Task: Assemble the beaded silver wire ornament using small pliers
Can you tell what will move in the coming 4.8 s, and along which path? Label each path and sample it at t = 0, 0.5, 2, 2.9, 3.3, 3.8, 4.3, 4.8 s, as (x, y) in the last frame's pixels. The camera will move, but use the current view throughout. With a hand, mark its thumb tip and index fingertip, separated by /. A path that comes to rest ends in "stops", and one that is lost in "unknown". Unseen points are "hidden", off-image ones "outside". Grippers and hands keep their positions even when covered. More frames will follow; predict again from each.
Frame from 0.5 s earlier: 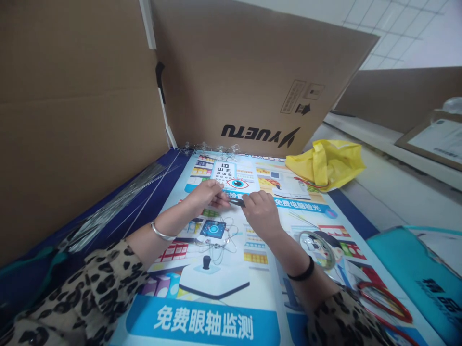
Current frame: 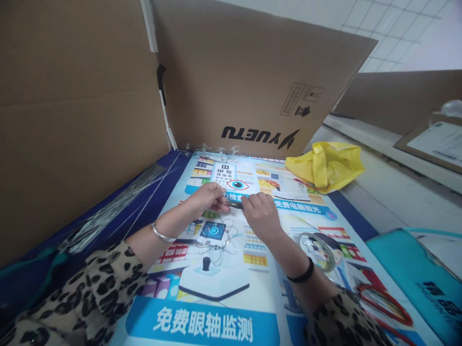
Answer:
left hand: (229, 189)/(222, 193) (230, 190)/(223, 195) (226, 190)/(222, 193) (231, 199)/(227, 203) (230, 200)/(227, 204) (232, 198)/(227, 202) (232, 196)/(229, 200) (231, 200)/(232, 203)
right hand: (245, 204)/(242, 200) (245, 204)/(242, 200) (246, 202)/(245, 204) (242, 206)/(237, 202) (241, 206)/(237, 204) (241, 207)/(240, 210) (244, 212)/(242, 215) (238, 214)/(241, 218)

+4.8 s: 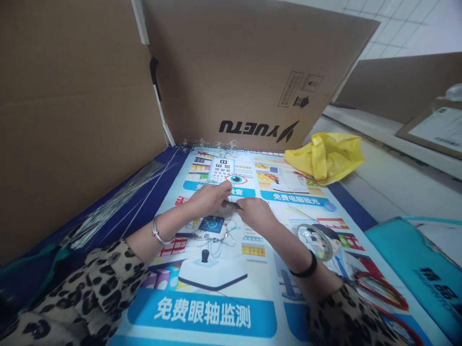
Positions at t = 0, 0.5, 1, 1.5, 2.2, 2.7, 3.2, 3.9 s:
small pliers: (236, 207) (244, 206) (242, 210) (244, 219) (247, 223) (246, 222) (247, 224) (249, 229)
small bent silver wire piece: (227, 200) (228, 197) (230, 204) (216, 197) (212, 192) stops
left hand: (229, 194)/(230, 197) (227, 196)/(226, 201) (230, 200)/(228, 204) (212, 199)/(213, 202) (215, 221)/(214, 219) (211, 213)/(212, 214) (209, 217)/(210, 219) (207, 223)/(196, 232)
right hand: (236, 208)/(239, 212) (244, 209)/(248, 213) (244, 212)/(247, 215) (250, 221)/(246, 218) (255, 222)/(250, 219) (255, 223)/(249, 219) (256, 224)/(250, 221) (257, 227)/(251, 224)

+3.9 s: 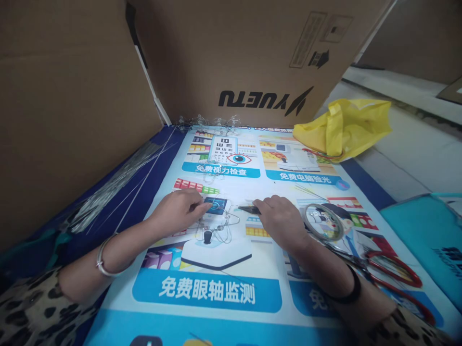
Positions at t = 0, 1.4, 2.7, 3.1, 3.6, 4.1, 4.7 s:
small pliers: (253, 210) (247, 208) (245, 208) (246, 205) (248, 204) (243, 216) (238, 215)
beaded silver wire ornament: (219, 221) (219, 221) (220, 229) (224, 228) (225, 226) (221, 229) (223, 232)
left hand: (208, 205)/(197, 214) (204, 198)/(205, 198) (209, 213)/(206, 209) (215, 207)/(216, 204) (224, 201)/(225, 207) (219, 203)/(218, 208) (217, 204)/(218, 206)
right hand: (262, 208)/(256, 204) (255, 205)/(250, 201) (254, 206)/(247, 202) (255, 205)/(247, 200) (256, 205)/(249, 199) (253, 214)/(247, 210) (246, 208)/(244, 209)

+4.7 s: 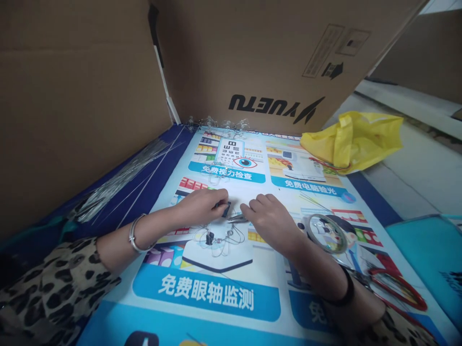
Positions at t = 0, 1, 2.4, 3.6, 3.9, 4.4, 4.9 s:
small pliers: (241, 218) (238, 214) (237, 213) (237, 214) (237, 215) (237, 214) (236, 243)
right hand: (250, 212)/(247, 213) (249, 214)/(246, 215) (249, 213)/(247, 216) (251, 215)/(249, 217) (250, 215)/(248, 218) (251, 213)/(249, 216) (249, 239)/(234, 226)

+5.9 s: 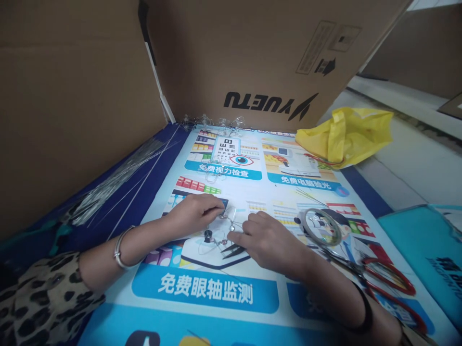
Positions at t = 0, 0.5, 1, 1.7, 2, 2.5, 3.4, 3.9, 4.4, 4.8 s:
small pliers: (237, 249) (243, 250) (241, 252) (235, 253) (235, 253) (238, 252) (248, 222) (243, 220) stops
beaded silver wire ornament: (222, 234) (224, 238) (223, 241) (219, 242) (219, 242) (222, 240) (223, 242) (224, 244) stops
left hand: (218, 209)/(223, 213) (230, 215)/(229, 219) (226, 218)/(232, 221) (217, 216)/(226, 222) (216, 219)/(223, 226) (219, 211)/(224, 214) (218, 212)/(225, 215) (225, 217)/(228, 218) (222, 217)/(227, 223) (220, 218)/(228, 222)
right hand: (243, 240)/(230, 237) (247, 239)/(235, 239) (246, 239)/(237, 238) (240, 244)/(240, 245) (239, 243)/(239, 245) (245, 243)/(235, 244) (257, 222)/(249, 218) (256, 219)/(252, 217) (253, 219)/(253, 224) (254, 220)/(253, 224)

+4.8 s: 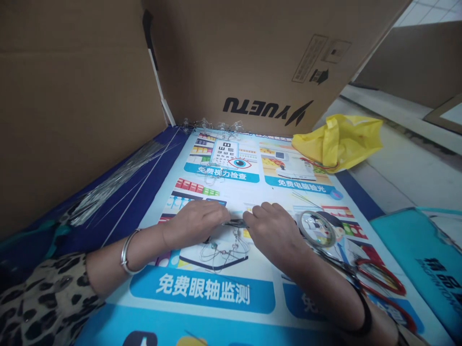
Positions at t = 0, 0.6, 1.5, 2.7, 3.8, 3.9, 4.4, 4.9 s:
left hand: (219, 219)/(226, 223) (219, 223)/(229, 226) (216, 220)/(227, 221) (221, 218)/(224, 222) (219, 224)/(230, 227) (221, 223)/(232, 224) (222, 222)/(224, 224) (216, 223)/(215, 226)
right hand: (251, 221)/(250, 226) (253, 229)/(252, 234) (254, 225)/(252, 229) (253, 227)/(251, 232) (254, 226)/(251, 232) (253, 226)/(251, 231) (256, 227)/(254, 232) (257, 231)/(257, 236)

